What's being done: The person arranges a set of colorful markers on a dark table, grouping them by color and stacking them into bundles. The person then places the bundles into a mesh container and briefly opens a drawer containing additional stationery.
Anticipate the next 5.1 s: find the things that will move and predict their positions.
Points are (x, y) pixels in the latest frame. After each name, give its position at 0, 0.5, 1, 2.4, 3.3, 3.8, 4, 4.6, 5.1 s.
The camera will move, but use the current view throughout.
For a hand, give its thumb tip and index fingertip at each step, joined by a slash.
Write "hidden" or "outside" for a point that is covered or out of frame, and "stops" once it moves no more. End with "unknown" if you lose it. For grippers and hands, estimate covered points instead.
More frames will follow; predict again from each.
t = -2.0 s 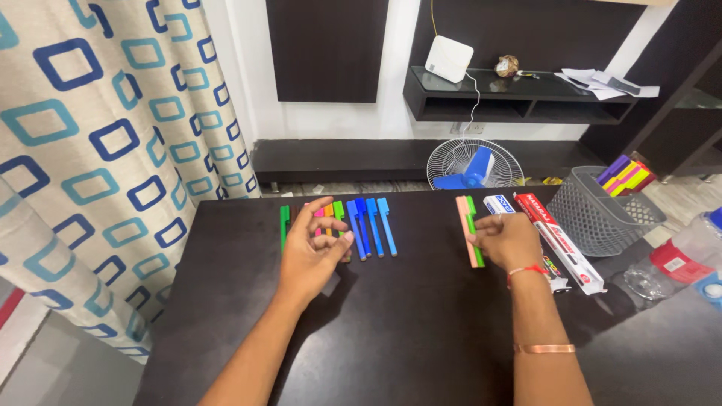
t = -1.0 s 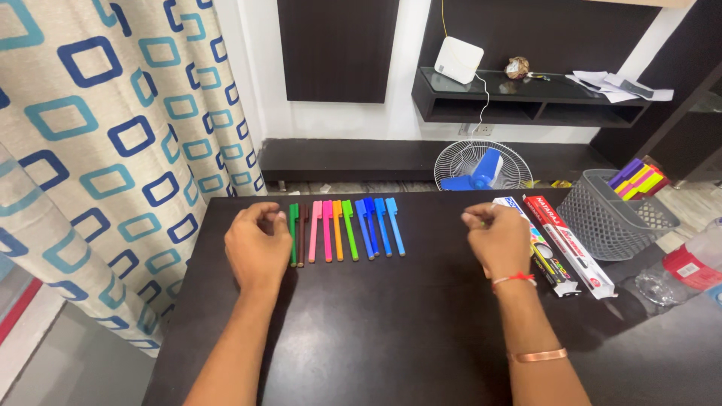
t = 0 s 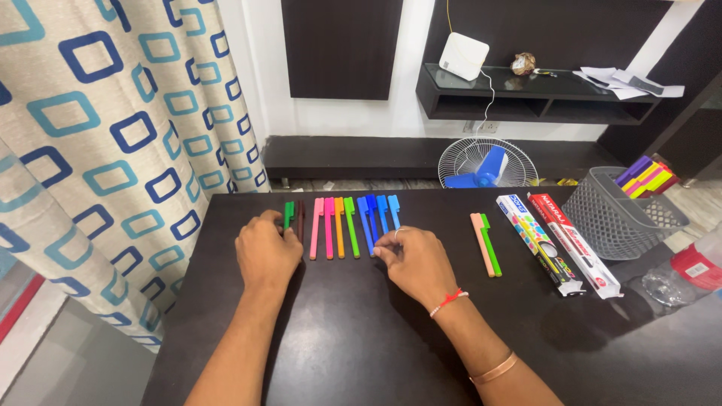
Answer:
peach and lime green marker pair: (486, 245) (486, 245) (486, 245) (477, 238) (396, 250) (396, 251) (396, 250) (397, 250) (393, 254)
dark green marker: (288, 222) (279, 216) (324, 197) (370, 238) (372, 238) (376, 241) (379, 245) (386, 254) (381, 260)
left hand: (289, 230)/(280, 217) (275, 234)/(273, 221) (326, 208)/(320, 188) (366, 228)/(367, 225) (365, 231)/(351, 195) (368, 232)/(356, 197) (373, 236)/(361, 201) (383, 244)/(372, 208) (385, 244)/(373, 207)
right hand: (377, 251)/(378, 246) (379, 250)/(381, 245) (414, 229)/(416, 222) (473, 228)/(486, 217) (392, 238)/(391, 223) (391, 239)/(390, 226) (391, 237)/(390, 224) (392, 236)/(392, 224) (388, 245)/(387, 216)

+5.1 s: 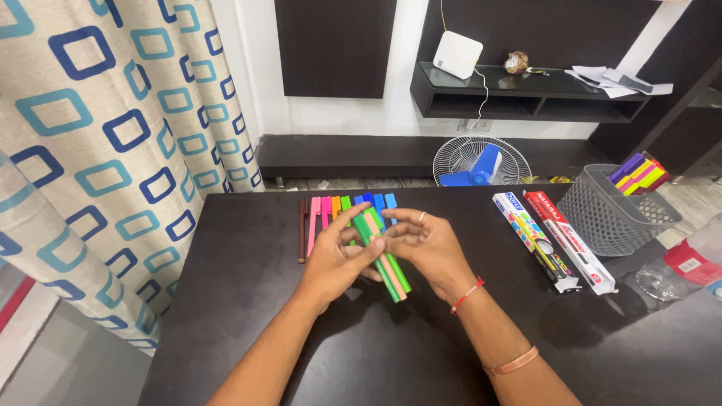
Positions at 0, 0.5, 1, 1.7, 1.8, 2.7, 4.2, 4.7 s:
peach and lime green marker pair: (388, 253) (384, 257) (381, 258) (379, 253) (381, 250) (483, 237) stops
dark green marker: (377, 258) (373, 264) (369, 262) (366, 258) (371, 256) (472, 237) stops
brown marker: (301, 230) (301, 230) (301, 230) (301, 230) (301, 230) (301, 230) (298, 222) (315, 204)
left hand: (380, 243)/(368, 206) (380, 250)/(369, 210) (376, 247)/(365, 212) (373, 241)/(361, 205) (372, 237)/(355, 200) (303, 210)/(299, 211) (301, 234)/(289, 223) (315, 210)/(304, 214)
right hand: (384, 243)/(382, 215) (382, 248)/(376, 221) (383, 242)/(375, 226) (380, 252)/(377, 228) (385, 248)/(381, 223) (480, 234)/(492, 221) (366, 259)/(369, 249) (384, 240)/(387, 234)

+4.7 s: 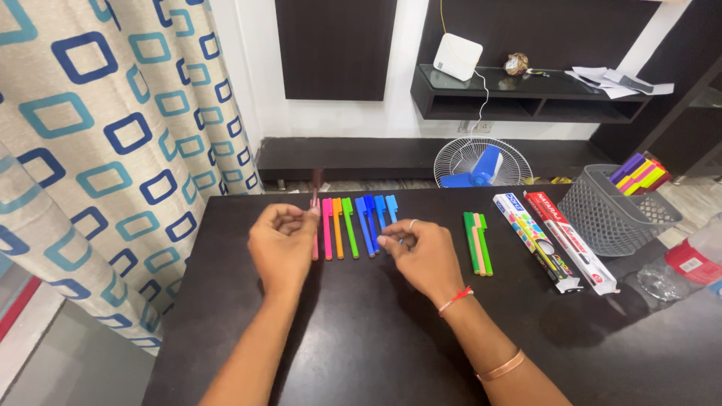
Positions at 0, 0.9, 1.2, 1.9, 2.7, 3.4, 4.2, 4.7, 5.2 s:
peach and lime green marker pair: (482, 244) (482, 244) (482, 244) (481, 242) (439, 218) (399, 240) (393, 246) stops
dark green marker: (472, 242) (472, 242) (471, 243) (471, 243) (432, 220) (390, 245) (384, 251) stops
brown marker: (315, 205) (391, 248) (383, 253) (384, 253) (376, 249) (371, 240) (364, 235) (369, 241) (376, 250)
left hand: (315, 211)/(305, 215) (393, 248)/(381, 225) (385, 249)/(377, 221) (385, 250)/(376, 222) (381, 245)/(360, 198) (371, 237)/(354, 198) (361, 232)/(340, 192) (368, 238)/(354, 200) (375, 245)/(364, 207)
right hand: (384, 240)/(387, 235) (402, 229)/(404, 217) (414, 219)/(417, 216) (464, 240)/(500, 220) (436, 215)/(445, 196) (392, 240)/(392, 212) (387, 248)/(386, 220) stops

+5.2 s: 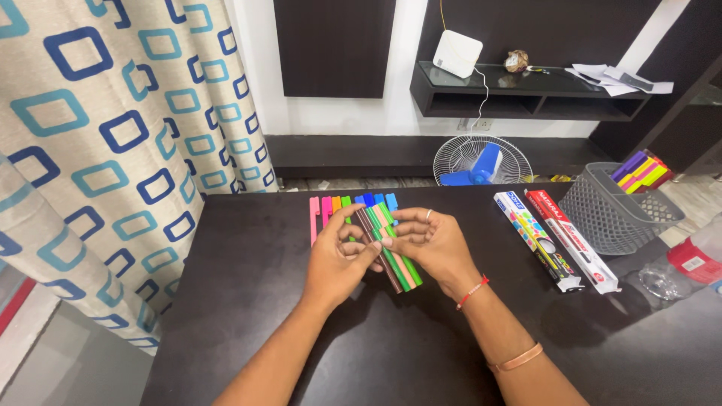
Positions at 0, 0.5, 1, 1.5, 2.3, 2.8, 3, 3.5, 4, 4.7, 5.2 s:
peach and lime green marker pair: (398, 246) (401, 246) (411, 231) (480, 234) (486, 246) stops
dark green marker: (388, 249) (391, 249) (401, 235) (469, 234) (476, 246) (476, 243) (476, 241) (476, 235) stops
brown marker: (379, 250) (382, 251) (392, 238) (461, 234) (469, 246) stops
light pink marker: (314, 222) (314, 222) (314, 222) (314, 222) (314, 222) (314, 222) (314, 222) (317, 224) (314, 223) (322, 203) (390, 224)
left hand: (377, 245)/(365, 206) (380, 247)/(368, 206) (377, 237)/(357, 205) (334, 214)/(316, 197) (318, 210)/(305, 202) (310, 226)/(298, 214) (314, 221)/(295, 206) (316, 224)/(298, 221) (315, 233)/(303, 237) (320, 213)/(315, 206) (383, 238)/(376, 231)
right hand: (387, 243)/(389, 218) (390, 242)/(391, 218) (403, 230)/(406, 205) (470, 223)/(483, 213) (481, 227)/(493, 220) (449, 205)/(454, 203) (428, 215)/(434, 211) (407, 225)/(413, 222) (395, 235)/(400, 231) (401, 231)/(406, 227) (454, 220)/(467, 208)

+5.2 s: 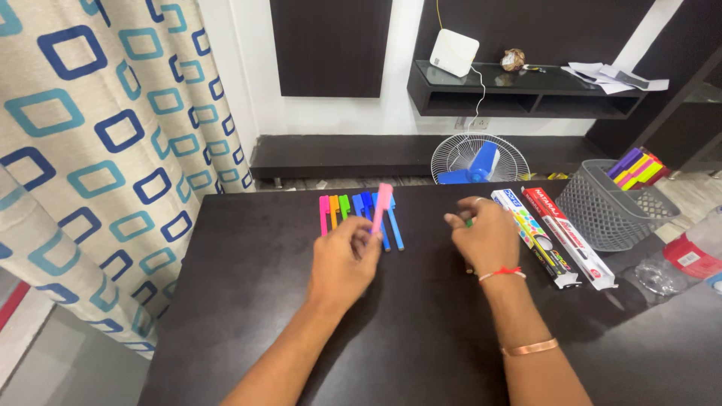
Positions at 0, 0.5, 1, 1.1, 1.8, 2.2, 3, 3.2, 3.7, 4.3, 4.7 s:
peach and lime green marker pair: (479, 245) (481, 243) (480, 243) (481, 242) (451, 212) (400, 228) stops
dark green marker: (468, 223) (472, 242) (470, 243) (471, 242) (439, 216) (384, 235) (382, 242) (382, 242) (383, 242) stops
brown marker: (468, 266) (462, 243) (462, 243) (463, 243) (434, 220) (390, 238) (386, 244) (386, 244) (385, 244) stops
light pink marker: (378, 218) (397, 236) (394, 228) (389, 226) (346, 216) (344, 220) (359, 231) (360, 232) (367, 236) (373, 239) (374, 239)
left hand: (378, 236)/(371, 228) (395, 254)/(388, 240) (391, 247)/(390, 238) (387, 245)/(386, 235) (356, 227)/(317, 176) (357, 228)/(323, 179) (364, 236)/(342, 183) (367, 237)/(344, 184) (372, 241)/(352, 187) (378, 246)/(356, 190) (382, 248)/(357, 193)
right hand: (449, 218)/(462, 205) (467, 227)/(492, 218) (461, 234)/(490, 219) (461, 234)/(487, 219) (441, 205)/(454, 176) (395, 220)/(397, 192) (387, 225)/(388, 200) (388, 225)/(389, 199) (388, 225)/(391, 200) stops

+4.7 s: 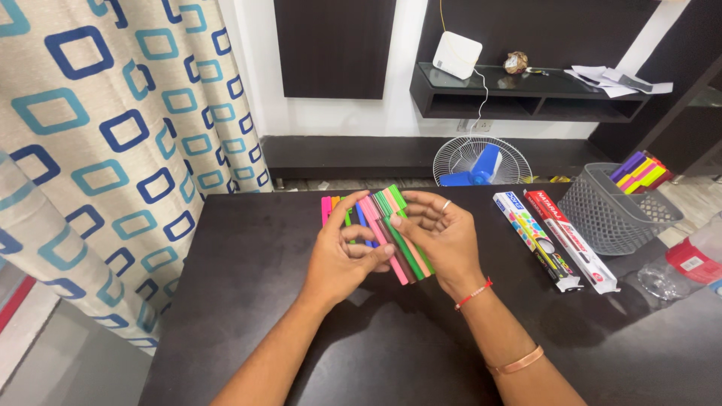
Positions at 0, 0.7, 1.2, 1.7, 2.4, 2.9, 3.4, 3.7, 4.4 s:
peach and lime green marker pair: (410, 231) (389, 226) (391, 227) (394, 226) (389, 231) (382, 226) (389, 242) (409, 224) (556, 154)
dark green marker: (399, 236) (380, 230) (382, 231) (385, 231) (379, 235) (371, 231) (379, 242) (399, 221) (549, 148)
brown marker: (393, 239) (374, 232) (376, 234) (378, 234) (372, 238) (364, 234) (371, 242) (390, 220) (544, 143)
light pink marker: (384, 239) (365, 235) (368, 236) (370, 237) (365, 240) (355, 236) (364, 240) (383, 216) (540, 135)
left hand: (388, 248)/(363, 193) (365, 226)/(350, 186) (370, 228)/(353, 189) (373, 230)/(357, 187) (366, 231)/(356, 192) (357, 227)/(346, 186) (371, 233)/(354, 188) (360, 223)/(345, 196) (363, 230)/(351, 208)
right hand: (396, 222)/(401, 197) (378, 239)/(376, 221) (379, 238)/(377, 222) (381, 237)/(378, 220) (377, 246)/(375, 227) (380, 239)/(378, 215) (393, 226)/(393, 203) (414, 209)/(425, 179) (567, 145)/(602, 124)

